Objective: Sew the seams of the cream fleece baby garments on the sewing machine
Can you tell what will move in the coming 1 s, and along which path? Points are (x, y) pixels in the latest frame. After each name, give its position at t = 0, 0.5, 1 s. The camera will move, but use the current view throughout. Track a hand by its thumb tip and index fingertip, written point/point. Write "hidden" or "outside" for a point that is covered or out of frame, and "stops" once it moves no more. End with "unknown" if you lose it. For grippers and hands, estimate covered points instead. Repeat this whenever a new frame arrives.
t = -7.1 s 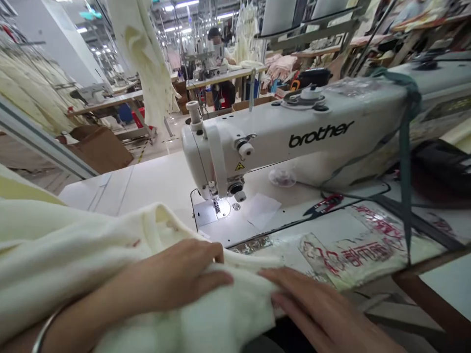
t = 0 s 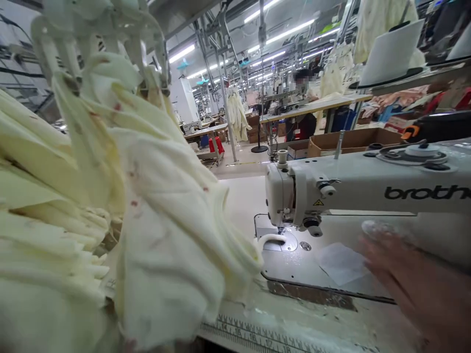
cream fleece baby garment: hidden (137, 297) (125, 278)

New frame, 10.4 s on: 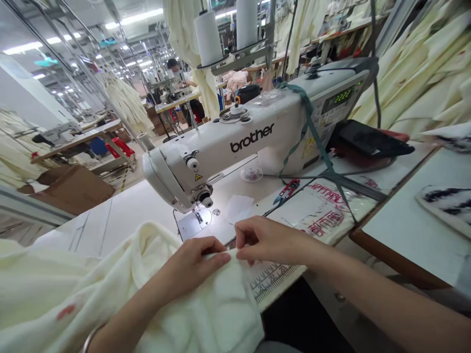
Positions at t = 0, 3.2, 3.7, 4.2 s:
cream fleece baby garment: (158, 279) (131, 269) (137, 257) (116, 274)
left hand: (230, 256)/(228, 262) (192, 217)/(191, 222) (187, 213)/(188, 211) (181, 214)/(181, 216)
right hand: (241, 255)/(242, 252) (221, 245)/(210, 249) (206, 247)/(199, 238) (204, 249)/(196, 246)

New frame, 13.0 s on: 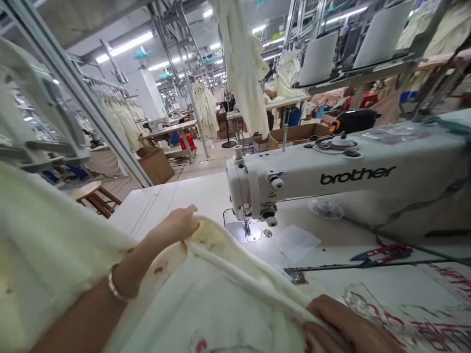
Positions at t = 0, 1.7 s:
cream fleece baby garment: (199, 294) (86, 340)

